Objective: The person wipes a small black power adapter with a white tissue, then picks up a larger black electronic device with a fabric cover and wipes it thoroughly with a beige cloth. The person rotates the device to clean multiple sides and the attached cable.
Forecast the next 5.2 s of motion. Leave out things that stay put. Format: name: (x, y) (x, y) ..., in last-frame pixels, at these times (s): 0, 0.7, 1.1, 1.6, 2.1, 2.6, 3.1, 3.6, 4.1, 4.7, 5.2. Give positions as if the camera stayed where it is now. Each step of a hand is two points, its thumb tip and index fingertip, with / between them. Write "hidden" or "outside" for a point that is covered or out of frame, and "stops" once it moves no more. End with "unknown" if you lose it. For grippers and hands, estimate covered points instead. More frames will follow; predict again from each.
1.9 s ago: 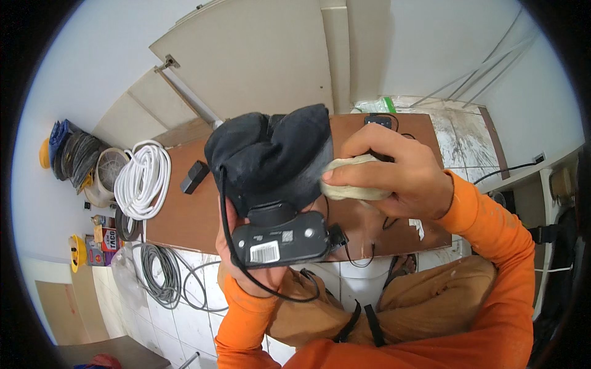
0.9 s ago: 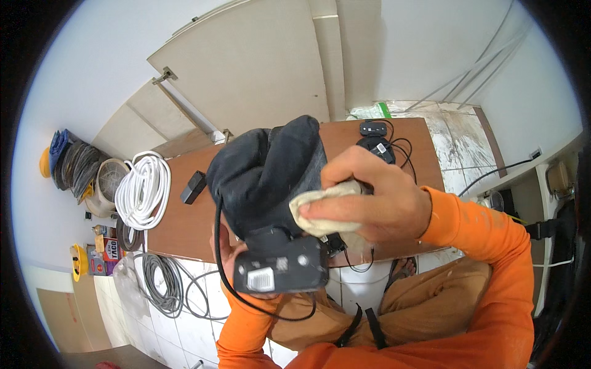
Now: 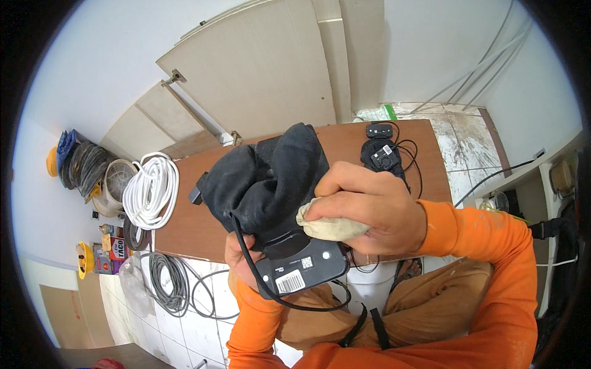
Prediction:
black cap with attached electronic device and cable: (270, 203) (274, 198) (274, 197) (272, 196) (275, 194) (289, 197) (282, 192) (284, 189) (304, 199) (343, 229) (253, 211)
beige cloth: (331, 224) (341, 192) (342, 185) (335, 204) (338, 212) (375, 135) (345, 189) (349, 185) (379, 138) (345, 162) (378, 144)
left hand: (243, 247)/(258, 208) (244, 239)/(258, 210) (245, 229)/(258, 202) (242, 224)/(260, 195) (244, 222)/(259, 200) (250, 219)/(266, 188) (256, 226)/(282, 193) (251, 207)/(286, 184) (222, 199)/(301, 169) (279, 198)/(349, 186) (206, 212)/(261, 171)
right hand: (332, 214)/(312, 203) (338, 195)/(323, 186) (335, 191)/(322, 183) (334, 199)/(316, 192) (342, 205)/(325, 197) (358, 130)/(351, 116) (339, 193)/(329, 179) (335, 190)/(336, 175) (368, 145)/(358, 132) (338, 169)/(336, 154) (362, 107)/(353, 99)

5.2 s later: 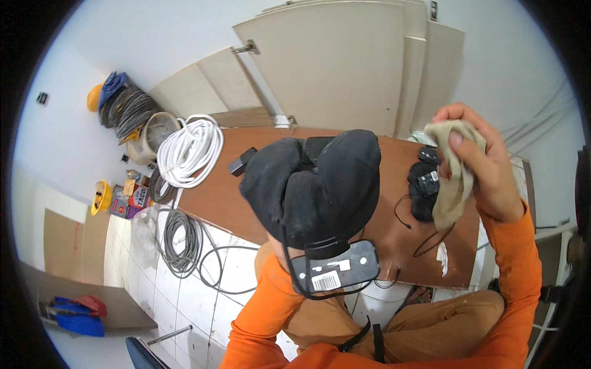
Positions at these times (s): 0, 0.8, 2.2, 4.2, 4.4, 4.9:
black cap with attached electronic device and cable: (316, 198) (300, 199) (314, 206) (357, 171) (368, 235) (366, 275)
beige cloth: (452, 171) (419, 172) (347, 202) (328, 243) (354, 185) (353, 208)
left hand: (267, 185)/(334, 162) (293, 196)/(324, 167) (356, 212)/(340, 172) (314, 190)/(357, 172) (331, 174)/(376, 154) (321, 182)/(363, 165)
right hand: (450, 135)/(440, 124) (420, 167)/(409, 138) (354, 220)/(331, 192) (317, 222)/(307, 201) (350, 160)/(339, 138) (356, 183)/(343, 163)

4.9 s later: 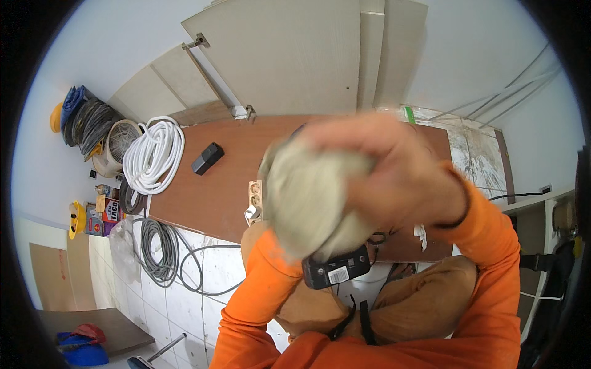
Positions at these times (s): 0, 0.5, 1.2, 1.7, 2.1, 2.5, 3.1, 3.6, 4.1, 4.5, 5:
black cap with attached electronic device and cable: (340, 263) (343, 193) (330, 190) (270, 183) (303, 182) (279, 150) (254, 183) (282, 146) (287, 161) (277, 172) (276, 167)
beige cloth: (309, 198) (367, 105) (362, 105) (345, 142) (276, 139) (288, 242) (293, 179) (265, 209) (279, 249) (330, 145) (291, 227)
left hand: (281, 170)/(324, 147) (282, 171)/(323, 152) (304, 175)/(338, 151) (256, 154)/(281, 119) (276, 153)/(303, 117) (241, 169)/(272, 133) (259, 172)/(280, 130) (229, 170)/(276, 139) (237, 153)/(280, 132) (234, 164)/(267, 126) (243, 165)/(272, 146)
right hand: (310, 170)/(293, 149) (345, 83)/(347, 69) (353, 95)/(350, 74) (367, 113)/(335, 58) (302, 158)/(265, 141) (333, 231)/(298, 218) (274, 175)/(264, 129) (289, 239)/(255, 207) (302, 273)/(269, 244) (327, 120)/(302, 109) (303, 222)/(274, 206)

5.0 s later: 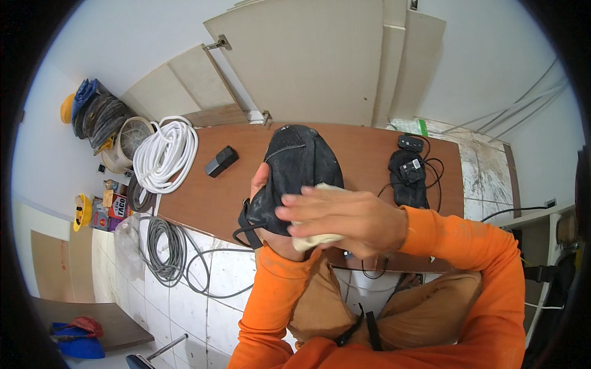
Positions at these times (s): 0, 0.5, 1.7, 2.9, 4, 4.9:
black cap with attached electronic device and cable: (297, 175) (305, 211) (311, 196) (302, 155) (303, 227) (356, 235)
beige cloth: (316, 235) (313, 193) (325, 151) (318, 199) (306, 207) (312, 193)
left hand: (264, 172)/(295, 155) (269, 169)/(303, 143) (278, 170)/(311, 142) (264, 167)/(296, 146) (298, 185)/(327, 167) (347, 173)/(368, 170)
right hand: (327, 231)/(301, 214) (321, 199)/(291, 171) (332, 154)/(318, 119) (324, 213)/(294, 199) (309, 195)/(273, 173) (301, 168)/(291, 168)

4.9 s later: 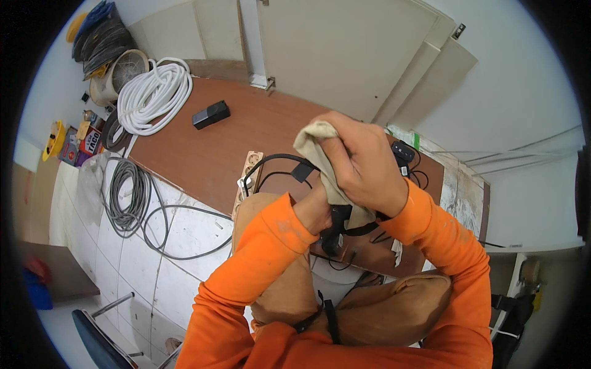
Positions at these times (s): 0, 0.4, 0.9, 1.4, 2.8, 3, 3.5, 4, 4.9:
black cap with attached electronic device and cable: (344, 220) (352, 209) (343, 216) (334, 204) (312, 128) (289, 136) (314, 103) (284, 145) (313, 247)
beige cloth: (325, 161) (344, 144) (306, 147) (341, 155) (313, 173) (350, 193) (329, 152) (420, 181) (343, 212)
left hand: (350, 156)/(370, 160) (364, 162)/(377, 162) (371, 182)/(381, 168) (355, 171)/(363, 159) (278, 135)/(295, 119) (238, 115)/(276, 94) (281, 124)/(319, 117) (246, 130)/(276, 108) (302, 197)/(324, 184)
right hand: (323, 134)/(311, 131) (346, 97)/(341, 91) (317, 142)/(320, 140) (338, 123)/(323, 119) (329, 209)/(305, 197) (363, 195)/(353, 175) (320, 202)/(296, 177) (425, 135)/(401, 137) (359, 224)/(321, 188)

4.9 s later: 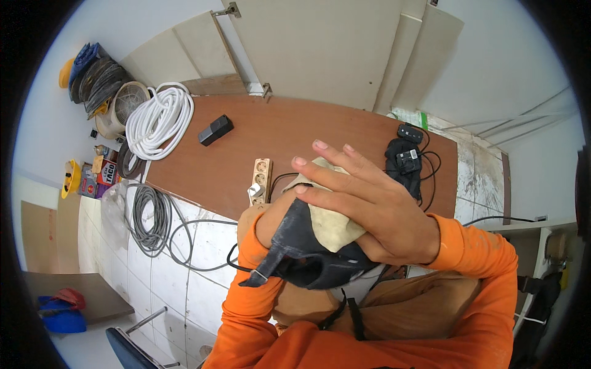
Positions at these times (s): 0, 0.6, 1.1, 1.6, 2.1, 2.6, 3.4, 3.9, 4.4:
black cap with attached electronic device and cable: (309, 249) (326, 160) (323, 161) (322, 151) (345, 206) (334, 154) (317, 140) (306, 173) (304, 164)
beige cloth: (332, 212) (312, 222) (378, 134) (303, 202) (307, 138) (321, 203) (283, 199) (347, 152) (354, 158)
left hand: (292, 201)/(314, 185) (325, 186)/(339, 175) (355, 152)/(355, 134) (329, 169)/(350, 163) (369, 172)/(367, 148) (343, 196)/(354, 176) (356, 179)/(353, 146) (367, 160)/(351, 120) (354, 161)/(347, 128)
right hand: (354, 221)/(303, 191) (316, 277)/(288, 268) (367, 131)/(361, 98) (325, 236)/(302, 228) (314, 166)/(301, 139) (313, 245)/(303, 236) (310, 221)/(284, 198) (326, 123)/(320, 82) (353, 121)/(330, 84)

